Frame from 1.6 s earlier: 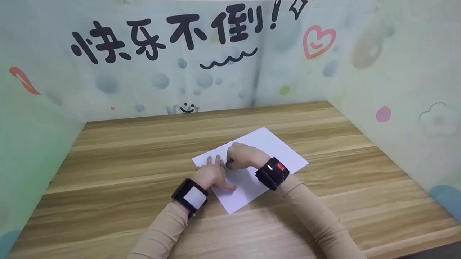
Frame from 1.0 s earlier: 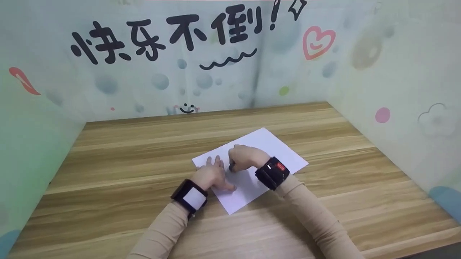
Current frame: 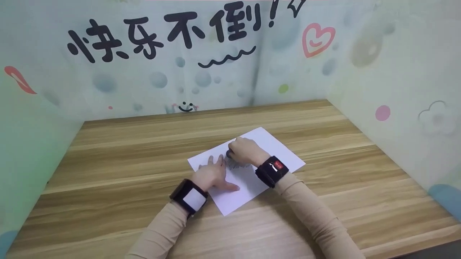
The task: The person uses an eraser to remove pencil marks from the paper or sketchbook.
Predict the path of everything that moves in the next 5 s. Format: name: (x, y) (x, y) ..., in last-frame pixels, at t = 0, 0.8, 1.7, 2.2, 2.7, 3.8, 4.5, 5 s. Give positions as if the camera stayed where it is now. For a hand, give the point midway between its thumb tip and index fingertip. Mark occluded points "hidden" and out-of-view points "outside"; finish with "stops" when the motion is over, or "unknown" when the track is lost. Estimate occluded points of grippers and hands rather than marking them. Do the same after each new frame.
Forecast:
small dark eraser: (229, 154) (228, 157) (231, 154) (231, 155) (228, 161) (230, 159) (230, 162) (231, 164)
right hand: (231, 149) (231, 153) (233, 152) (232, 154) (231, 157) stops

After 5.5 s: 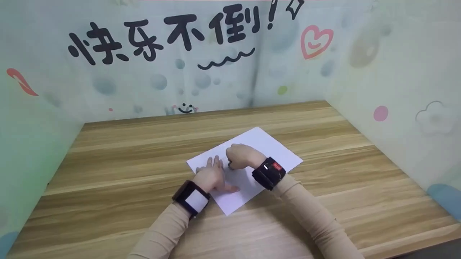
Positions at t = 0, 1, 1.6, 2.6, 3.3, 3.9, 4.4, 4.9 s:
small dark eraser: (230, 166) (229, 167) (230, 168) (228, 164) (232, 152) (231, 161) (226, 158) (224, 158)

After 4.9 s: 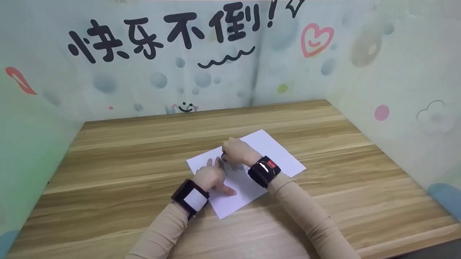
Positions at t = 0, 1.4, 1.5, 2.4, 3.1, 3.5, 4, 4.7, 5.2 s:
small dark eraser: (224, 157) (227, 156) (229, 150) (229, 159) (231, 159) (232, 158) (233, 154) (232, 153) (229, 157)
right hand: (226, 153) (229, 153) (229, 150) (234, 153) stops

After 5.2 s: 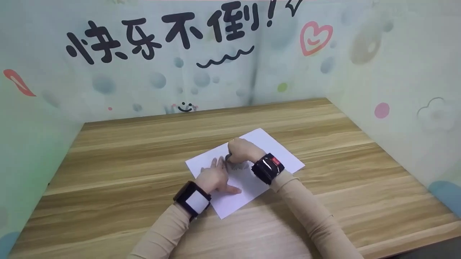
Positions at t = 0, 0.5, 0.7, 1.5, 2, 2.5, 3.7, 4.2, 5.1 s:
small dark eraser: (228, 158) (231, 154) (228, 158) (231, 164) (231, 164) hidden (228, 161) (232, 167) (224, 161)

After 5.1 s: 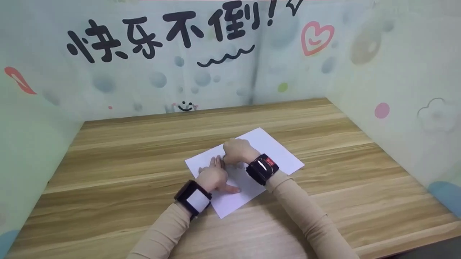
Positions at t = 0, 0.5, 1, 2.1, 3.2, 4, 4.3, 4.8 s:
small dark eraser: (224, 160) (226, 158) (228, 159) (231, 159) (234, 156) (232, 162) (232, 164) (232, 157)

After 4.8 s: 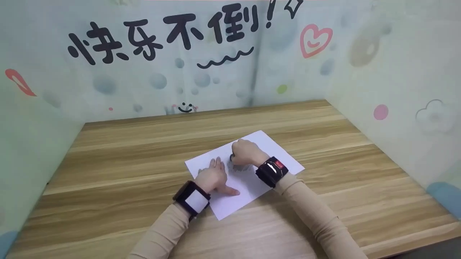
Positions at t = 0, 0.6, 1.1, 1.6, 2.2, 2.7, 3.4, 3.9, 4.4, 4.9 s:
small dark eraser: (232, 158) (231, 164) (230, 160) (235, 145) (231, 166) (229, 158) (229, 163) stops
right hand: (236, 156) (235, 158) (234, 154) (236, 145) (234, 160) (235, 158) (234, 161) (232, 160) (230, 161) (234, 162)

